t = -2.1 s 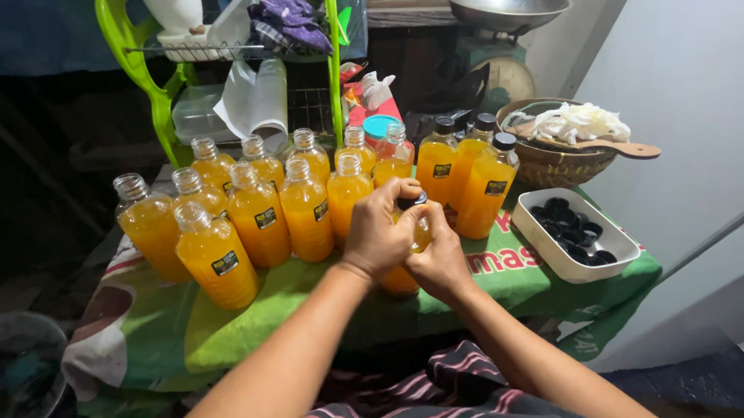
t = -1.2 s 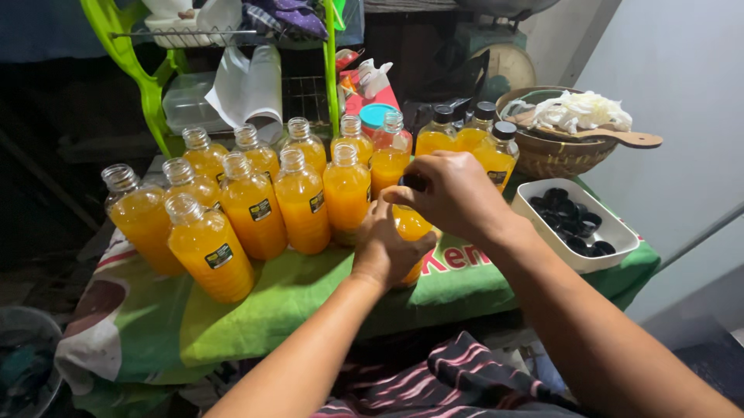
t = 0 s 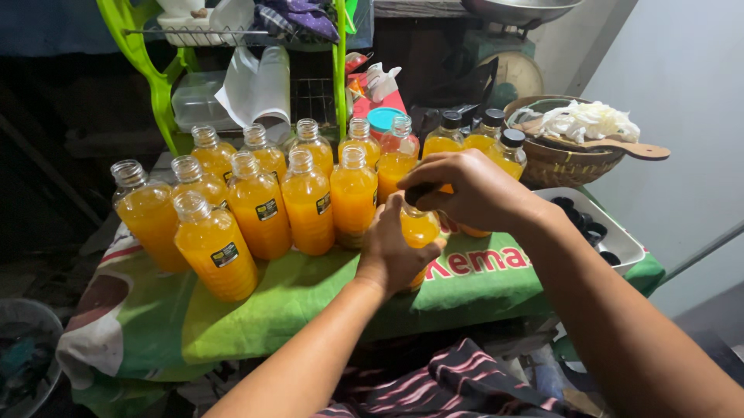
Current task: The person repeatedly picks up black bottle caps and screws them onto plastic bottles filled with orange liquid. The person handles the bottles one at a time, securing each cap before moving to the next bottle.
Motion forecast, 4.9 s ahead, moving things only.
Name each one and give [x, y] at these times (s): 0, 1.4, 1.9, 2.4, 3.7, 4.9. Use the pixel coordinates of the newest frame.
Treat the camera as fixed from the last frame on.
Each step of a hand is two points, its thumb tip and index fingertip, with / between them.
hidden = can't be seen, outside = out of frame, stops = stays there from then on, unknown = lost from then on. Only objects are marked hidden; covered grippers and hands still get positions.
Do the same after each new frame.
plastic bottle of orange juice: [415, 238] [414, 238] [412, 237] [415, 237] [408, 242] [447, 193]
black bottle cap: [420, 193] [419, 192] [419, 193] [417, 195] [418, 198] [460, 148]
left hand: [439, 242]/[408, 200] [440, 240]/[413, 196] [437, 237]/[414, 198] [442, 239]/[407, 191] [393, 298]/[383, 243] [396, 309]/[395, 267]
right hand: [421, 208]/[404, 184] [405, 209]/[416, 178] [401, 201]/[413, 177] [417, 209]/[405, 185] [393, 274]/[408, 233] [423, 228]/[457, 220]

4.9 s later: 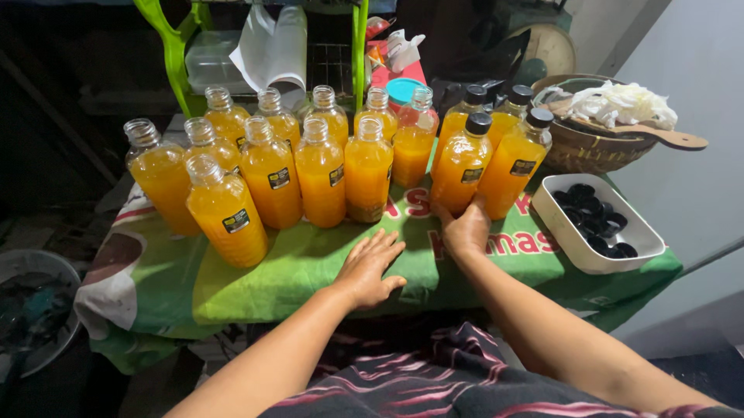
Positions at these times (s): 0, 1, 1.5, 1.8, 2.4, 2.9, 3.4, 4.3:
plastic bottle of orange juice: [460, 170] [460, 169] [476, 146] stops
plastic bottle of orange juice: [367, 171] [367, 171] [367, 171] [367, 171] [367, 165] [382, 184] [425, 207] [430, 209]
right hand: [434, 204]/[469, 198] [441, 210]/[470, 202] [461, 245]/[463, 239] [445, 238]/[449, 230] [354, 206]/[374, 181] [365, 227]/[387, 196] [404, 252]/[425, 213] [553, 219]/[570, 217]

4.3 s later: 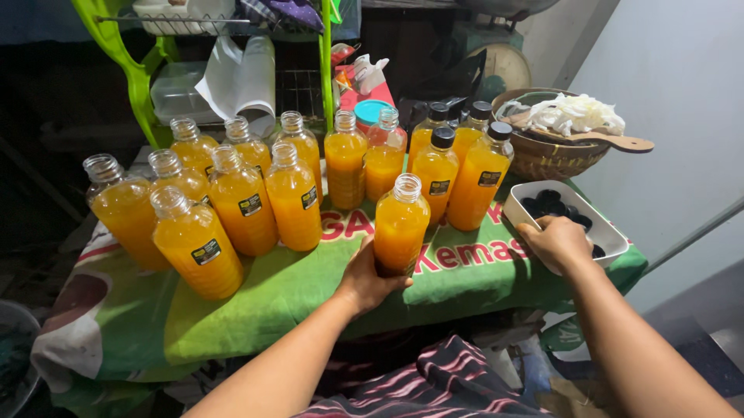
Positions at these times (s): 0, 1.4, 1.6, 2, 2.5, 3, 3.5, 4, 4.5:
black bottle cap: hidden [410, 167] [401, 179] stops
left hand: [410, 283]/[392, 240] [406, 282]/[389, 232] [405, 282]/[389, 233] [404, 284]/[389, 236] [404, 284]/[391, 234] [407, 274]/[385, 232] [425, 237]/[388, 194] stops
right hand: [520, 229]/[536, 226] [410, 187]/[395, 146] [398, 193]/[387, 166] [394, 181]/[390, 165] [392, 180]/[398, 169] [391, 180]/[392, 170] [388, 181]/[393, 171] [396, 175]/[385, 162] [385, 181]/[375, 168]

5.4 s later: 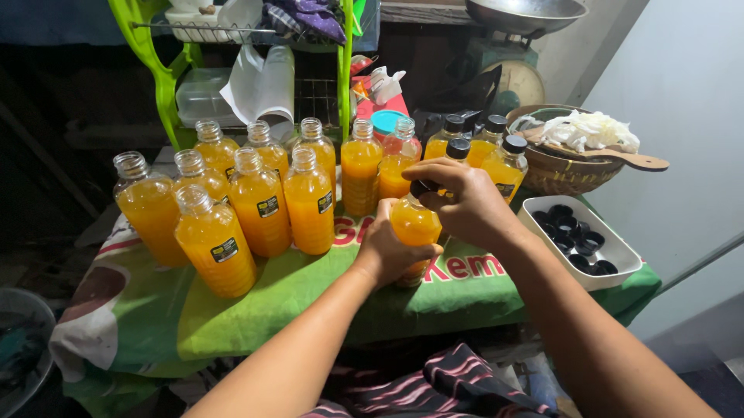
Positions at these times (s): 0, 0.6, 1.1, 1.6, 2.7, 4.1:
left hand: [438, 251]/[401, 203] [423, 183]/[424, 196] [421, 177]/[419, 193] [442, 261]/[415, 222] [431, 276]/[406, 234] [430, 277]/[404, 236]
right hand: [420, 197]/[407, 173] [440, 177]/[422, 175] [436, 177]/[423, 170] [428, 177]/[420, 175] [415, 200]/[407, 172] [400, 190]/[408, 182]

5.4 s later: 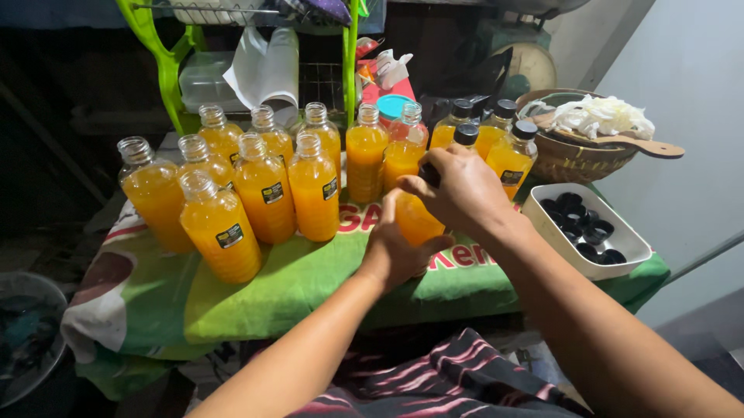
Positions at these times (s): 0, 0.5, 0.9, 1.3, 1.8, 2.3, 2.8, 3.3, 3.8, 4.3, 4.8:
plastic bottle of orange juice: [418, 222] [424, 223] [427, 221] [424, 223] [425, 224] [425, 222] [424, 222] [424, 223] [424, 223] [420, 212] [414, 199]
black bottle cap: [430, 173] [431, 177] [437, 174] [434, 178] [434, 178] [431, 180] [434, 179] [434, 180] [438, 182] [432, 171] [424, 154]
left hand: [448, 244]/[405, 192] [449, 237]/[408, 182] [449, 237]/[411, 183] [449, 236]/[411, 184] [445, 239]/[410, 188] [449, 237]/[413, 183] [453, 239]/[414, 188] [449, 241]/[414, 188] [424, 282]/[407, 230] [405, 274]/[399, 236] [406, 266]/[386, 226]
right hand: [404, 183]/[422, 168] [426, 196]/[411, 172] [446, 196]/[417, 176] [440, 197]/[416, 167] [427, 198]/[420, 168] [431, 209]/[430, 159] [425, 193]/[423, 162] [420, 193]/[427, 162] [413, 233]/[441, 186] [411, 257]/[418, 233] [414, 250]/[429, 231]

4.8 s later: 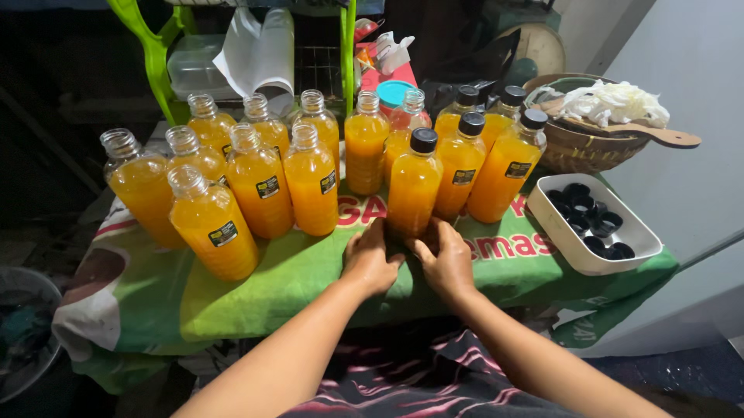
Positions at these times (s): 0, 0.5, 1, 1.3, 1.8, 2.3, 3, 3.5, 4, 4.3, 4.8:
plastic bottle of orange juice: [413, 187] [413, 180] [413, 174] [412, 175] [406, 171] [408, 175] [404, 170] [412, 167] stops
black bottle cap: [423, 139] [423, 133] [424, 128] [422, 127] [414, 124] [419, 126] [413, 127] [421, 127] stops
left hand: [404, 256]/[384, 215] [401, 260]/[389, 227] [403, 261]/[385, 219] [403, 262]/[381, 213] [408, 258]/[374, 209] [407, 265]/[379, 215] [399, 235]/[386, 185] [418, 211]/[401, 187] [414, 219]/[395, 189] [361, 240]/[330, 222] [341, 237]/[290, 206]
right hand: [412, 240]/[428, 220] [412, 247]/[418, 237] [407, 250]/[410, 234] [411, 242]/[426, 220] [404, 240]/[421, 215] [406, 237]/[431, 201] [405, 230]/[428, 199] [413, 225]/[427, 217] [412, 230]/[420, 224] [407, 230]/[416, 233] [358, 227]/[368, 212]

